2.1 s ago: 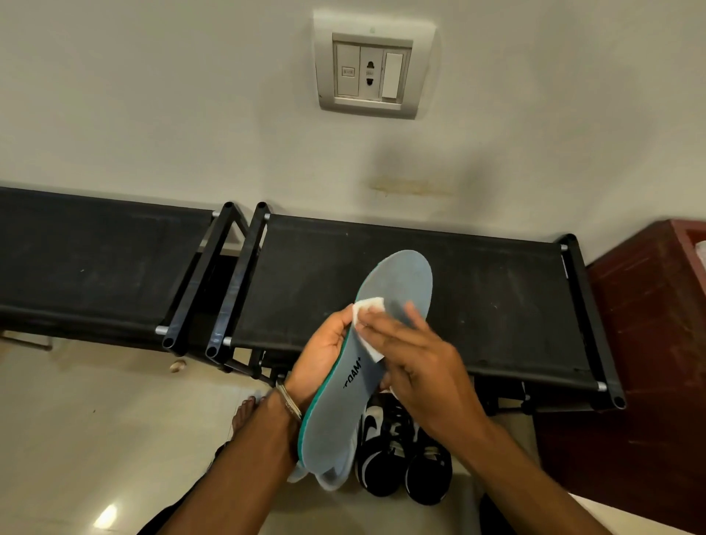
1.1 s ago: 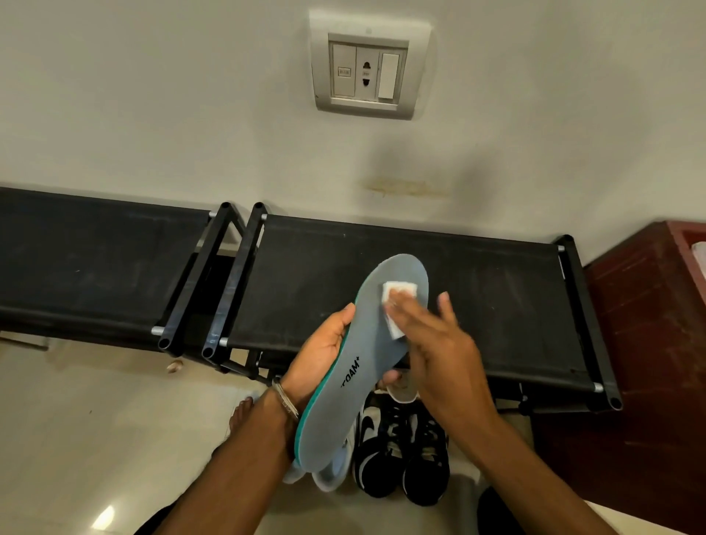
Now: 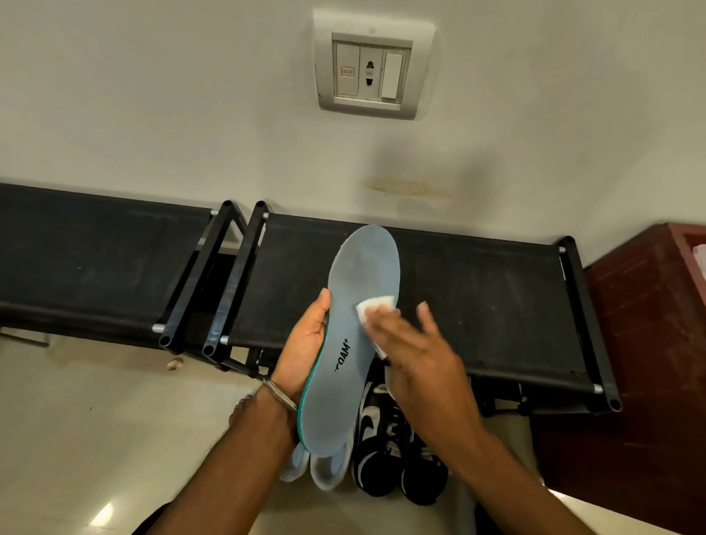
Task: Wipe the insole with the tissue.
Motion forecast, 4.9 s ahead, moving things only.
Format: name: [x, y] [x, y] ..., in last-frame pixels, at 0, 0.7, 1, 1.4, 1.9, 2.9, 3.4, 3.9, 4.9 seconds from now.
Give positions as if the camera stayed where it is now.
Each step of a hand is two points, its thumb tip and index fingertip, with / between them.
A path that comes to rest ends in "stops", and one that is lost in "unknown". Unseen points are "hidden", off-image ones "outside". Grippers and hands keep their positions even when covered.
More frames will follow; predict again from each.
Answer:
blue insole with FOAM print: [349, 340] [353, 344] [356, 346] [354, 341] [367, 360] [346, 322] [346, 325] [368, 338] [368, 302]
folded white tissue: [375, 317] [370, 320] [372, 319] [345, 334] [396, 297] [327, 362] [328, 366] [387, 308] [356, 325]
left hand: [329, 294]/[374, 303] [333, 293]/[381, 302] [340, 296]/[389, 304] [338, 295]/[387, 307] [365, 302]/[403, 314] [330, 293]/[371, 301] [328, 295]/[367, 300] [354, 302]/[399, 313] [351, 300]/[389, 308]
right hand: [384, 350]/[367, 323] [377, 361]/[352, 331] [376, 362]/[358, 325] [366, 362]/[343, 332] [401, 334]/[386, 298] [349, 376]/[324, 355] [348, 386]/[320, 363] [384, 346]/[369, 315] [363, 357]/[343, 326]

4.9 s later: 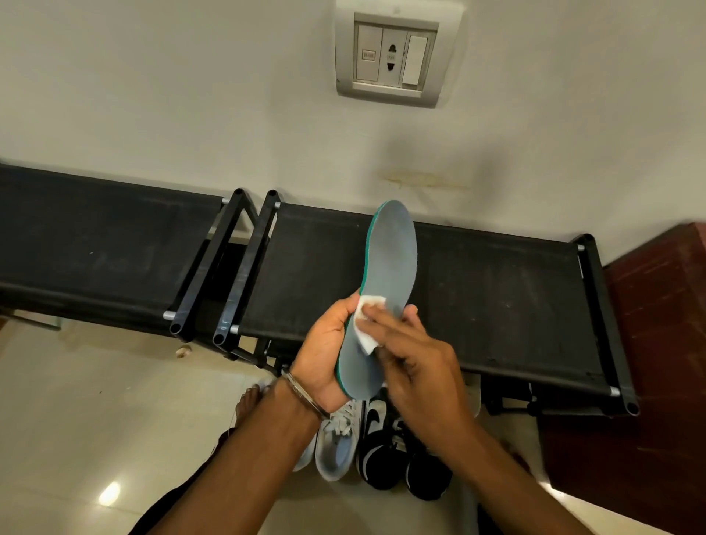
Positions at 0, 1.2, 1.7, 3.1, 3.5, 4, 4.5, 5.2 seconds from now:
blue insole with FOAM print: [382, 296] [357, 291] [335, 290] [381, 302] [373, 303] [371, 302] [372, 299] [343, 294]
folded white tissue: [368, 319] [352, 342] [343, 350] [391, 311] [351, 343] [345, 352] [352, 338] [337, 355]
left hand: [364, 293]/[402, 302] [338, 282]/[378, 278] [318, 278]/[359, 269] [373, 292]/[406, 294] [354, 290]/[393, 294] [351, 290]/[392, 295] [354, 290]/[391, 293] [324, 278]/[364, 276]
right hand: [375, 351]/[356, 318] [366, 369]/[343, 346] [366, 376]/[341, 345] [408, 348]/[387, 313] [372, 367]/[347, 339] [372, 376]/[342, 350] [371, 364]/[345, 335] [375, 372]/[347, 345]

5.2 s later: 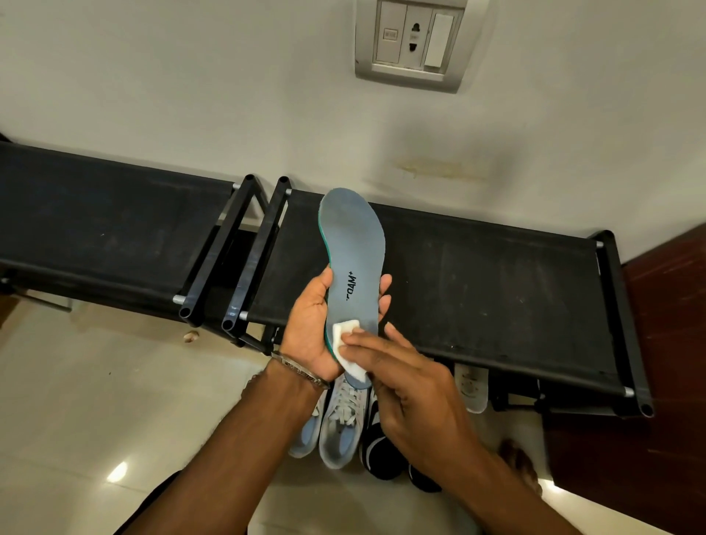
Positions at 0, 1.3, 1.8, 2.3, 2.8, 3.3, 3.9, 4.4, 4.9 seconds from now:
blue insole with FOAM print: [354, 283] [370, 312] [373, 318] [391, 362] [385, 381] [377, 387] [372, 371] [370, 372] [377, 375]
folded white tissue: [347, 345] [358, 337] [349, 340] [402, 297] [395, 299] [418, 289] [394, 304] [392, 310] [402, 305]
left hand: [335, 267]/[376, 266] [349, 270]/[400, 281] [358, 280]/[405, 292] [379, 285]/[427, 296] [391, 294]/[436, 306] [387, 296]/[431, 313] [366, 282]/[416, 305] [361, 278]/[410, 301] [363, 283]/[418, 302]
right hand: [385, 363]/[357, 335] [381, 358]/[355, 329] [374, 363]/[347, 333] [424, 330]/[401, 292] [424, 336]/[401, 289] [436, 331]/[418, 285] [416, 347]/[393, 299] [405, 358]/[382, 313] [420, 343]/[399, 302]

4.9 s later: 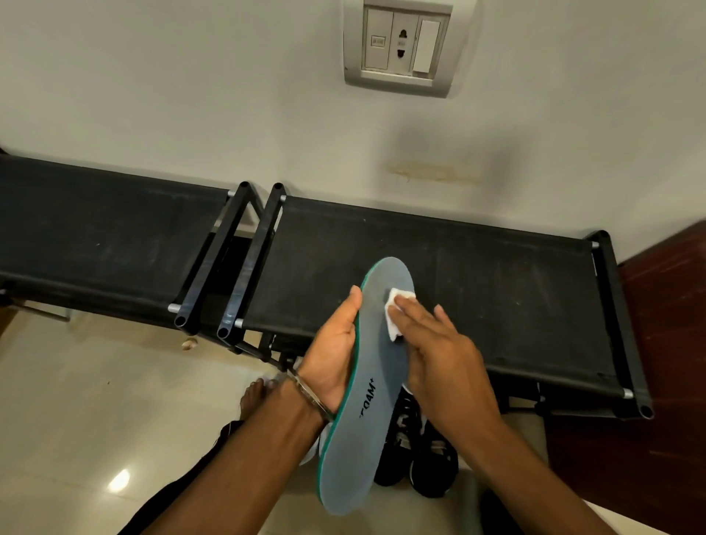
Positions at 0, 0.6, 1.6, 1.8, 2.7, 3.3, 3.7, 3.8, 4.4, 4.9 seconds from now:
blue insole with FOAM print: [373, 381] [362, 369] [366, 333] [359, 326] [344, 317] [338, 316] [352, 338] [351, 349] [326, 456] [284, 478]
folded white tissue: [397, 310] [400, 309] [356, 337] [342, 350] [316, 382] [334, 381] [390, 375] [388, 388] [368, 499] [325, 515]
left hand: [357, 288]/[413, 306] [345, 279]/[397, 298] [359, 287]/[394, 297] [342, 282]/[382, 287] [323, 274]/[365, 276] [316, 279]/[354, 289] [335, 303]/[353, 298] [336, 313]/[354, 305] [311, 440]/[328, 401] [267, 465]/[282, 431]
right hand: [416, 347]/[394, 307] [421, 351]/[403, 310] [381, 355]/[357, 327] [367, 362]/[342, 344] [358, 392]/[324, 371] [359, 376]/[334, 371] [401, 359]/[373, 344] [397, 366]/[368, 348] [378, 473]/[343, 452] [335, 499]/[303, 480]

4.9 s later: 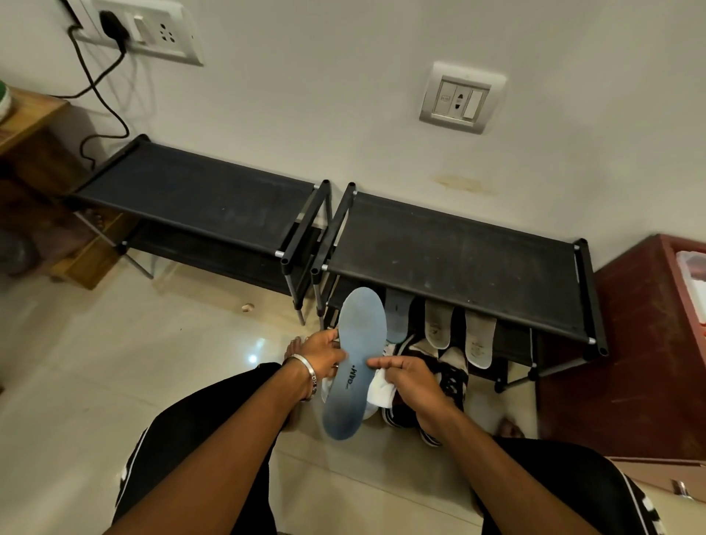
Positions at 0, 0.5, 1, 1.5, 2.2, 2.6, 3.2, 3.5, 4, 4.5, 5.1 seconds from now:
blue insole with FOAM print: [355, 362] [350, 323] [356, 306] [357, 305] [366, 301] stops
folded white tissue: [382, 386] [369, 336] [375, 312] [372, 308] [392, 319] [411, 348] [404, 339] [411, 350] [413, 398] [432, 434] [474, 308]
blue insole with small black logo: [398, 315] [398, 315] [398, 315] [398, 315] [398, 315] [398, 315] [398, 315] [404, 314] [403, 351] [419, 362] [441, 267]
left hand: [342, 356]/[350, 340] [333, 324]/[342, 307] [348, 298]/[350, 297] [350, 294]/[348, 292] [360, 301]/[364, 298] [389, 332]/[388, 327] [388, 334]/[383, 320] [394, 335]/[395, 328] [396, 346]/[398, 345] [419, 340]/[420, 346] [437, 263]/[445, 250]
right hand: [389, 377]/[368, 364] [378, 330]/[363, 318] [381, 307]/[376, 303] [378, 300]/[377, 301] [399, 314]/[394, 306] [421, 341]/[412, 329] [412, 334]/[402, 323] [415, 342]/[403, 333] [413, 389]/[398, 378] [428, 412]/[411, 398] [475, 293]/[465, 278]

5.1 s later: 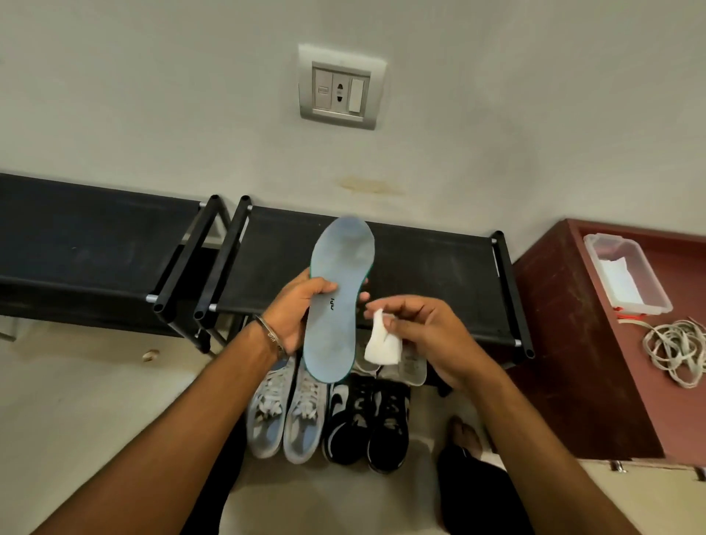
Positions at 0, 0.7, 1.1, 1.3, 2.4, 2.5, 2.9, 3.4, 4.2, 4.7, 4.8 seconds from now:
folded white tissue: [383, 341] [367, 264] [371, 268] [368, 267] [371, 258] [363, 264] [346, 266] [352, 276] [380, 257] [383, 255] [363, 264]
blue insole with small black logo: [335, 300] [355, 282] [356, 277] [357, 280] [365, 306] [357, 308] [347, 315] [351, 312] [360, 318] stops
left hand: [338, 289]/[349, 270] [361, 263]/[364, 270] [365, 264]/[366, 273] [362, 263]/[364, 273] [365, 263]/[390, 272] [356, 255]/[387, 269] [332, 245]/[374, 267] [339, 247]/[384, 269] [371, 265]/[398, 279] stops
right hand: [383, 321]/[369, 306] [379, 257]/[392, 241] [372, 267]/[385, 245] [374, 263]/[382, 247] [373, 267]/[370, 255] [363, 273]/[357, 256] [356, 271]/[348, 257] [357, 283]/[356, 267] [386, 267]/[382, 256] [386, 266]/[381, 255] [378, 268]/[374, 257]

